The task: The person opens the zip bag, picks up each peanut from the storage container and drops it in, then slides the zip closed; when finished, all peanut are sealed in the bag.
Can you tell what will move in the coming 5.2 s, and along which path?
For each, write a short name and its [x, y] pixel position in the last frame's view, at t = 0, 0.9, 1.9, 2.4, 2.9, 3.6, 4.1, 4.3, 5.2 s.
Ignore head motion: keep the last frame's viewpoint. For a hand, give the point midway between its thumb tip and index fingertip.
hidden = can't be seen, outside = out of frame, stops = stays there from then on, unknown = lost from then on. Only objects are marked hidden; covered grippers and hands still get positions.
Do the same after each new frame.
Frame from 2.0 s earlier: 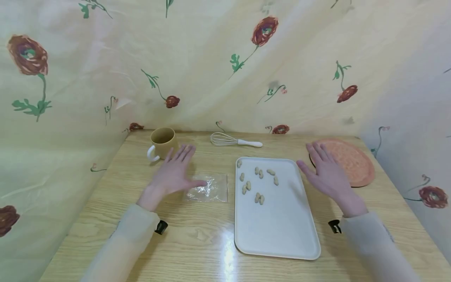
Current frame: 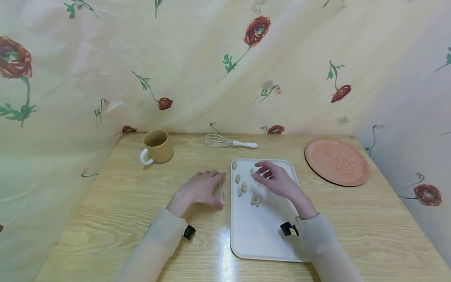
clear zip bag: [218, 190] [224, 188] [231, 189] [232, 186] [226, 193] [225, 193] [226, 197] [226, 198] [227, 191]
left hand: [232, 189] [242, 182] [249, 183] [243, 172] [243, 178] [237, 183] [236, 187] stops
right hand: [261, 171] [255, 175] [245, 178] [249, 179] [245, 180] [239, 186] [239, 191] [238, 191] [244, 187]

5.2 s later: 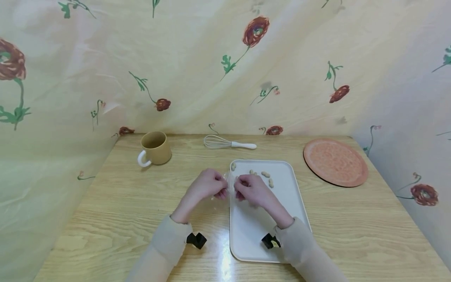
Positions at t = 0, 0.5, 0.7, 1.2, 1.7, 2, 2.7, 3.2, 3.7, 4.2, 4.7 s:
left hand: [233, 189] [229, 190] [227, 192] [227, 194] [232, 185] [236, 175] [245, 185] [245, 186] [243, 186] [240, 186] [239, 188]
right hand: [243, 189] [248, 190] [249, 189] [250, 188] [250, 184] [251, 184] [249, 183] [248, 184] [248, 184] [256, 177] [271, 170]

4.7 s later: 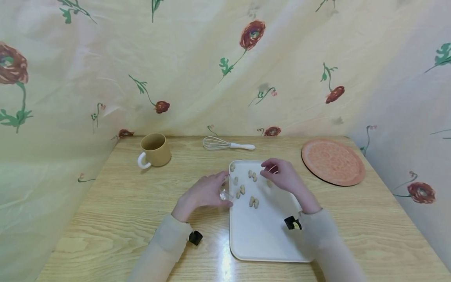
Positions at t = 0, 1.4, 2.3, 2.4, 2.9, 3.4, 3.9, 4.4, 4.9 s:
peanut in shell: [269, 183] [270, 182] [243, 184] [241, 185] [236, 188] [236, 188] hidden hidden hidden
right hand: [269, 170] [277, 183] [252, 186] [250, 187] [245, 191] [245, 191] [246, 192] [253, 187] [273, 175]

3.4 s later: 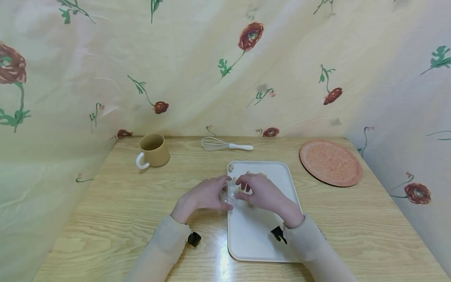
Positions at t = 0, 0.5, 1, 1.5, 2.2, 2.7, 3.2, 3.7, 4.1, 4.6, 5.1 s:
peanut in shell: [262, 175] [262, 175] [262, 175] [262, 175] [262, 174] [262, 175] [261, 175] [258, 174] [249, 177] [234, 186] [232, 188]
right hand: [244, 191] [244, 192] [251, 187] [271, 175] [270, 176] [269, 177] [268, 177] [265, 175] [255, 179] [243, 188] [240, 190]

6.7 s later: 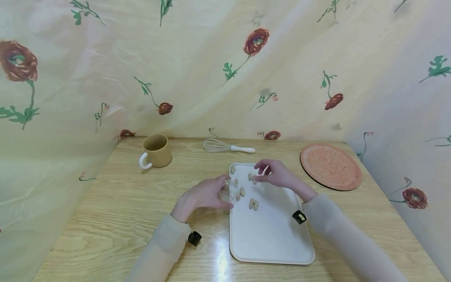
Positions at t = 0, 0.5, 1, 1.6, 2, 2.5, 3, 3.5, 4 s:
peanut in shell: [254, 179] [254, 179] [255, 178] [255, 178] [255, 178] [247, 179] [235, 187] [233, 189] hidden
right hand: [263, 175] [262, 178] [261, 180] [262, 181] [262, 180] [254, 181] [243, 189] stops

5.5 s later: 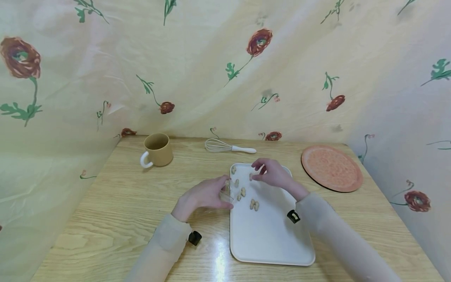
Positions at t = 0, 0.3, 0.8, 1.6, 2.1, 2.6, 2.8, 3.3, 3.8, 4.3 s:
peanut in shell: [251, 176] [251, 176] [250, 177] [251, 177] [250, 181] [242, 189] [239, 190] [234, 191] hidden hidden
right hand: [260, 173] [259, 174] [256, 177] [258, 178] [256, 182] [249, 191] [245, 192] [242, 193] [243, 194] [251, 194]

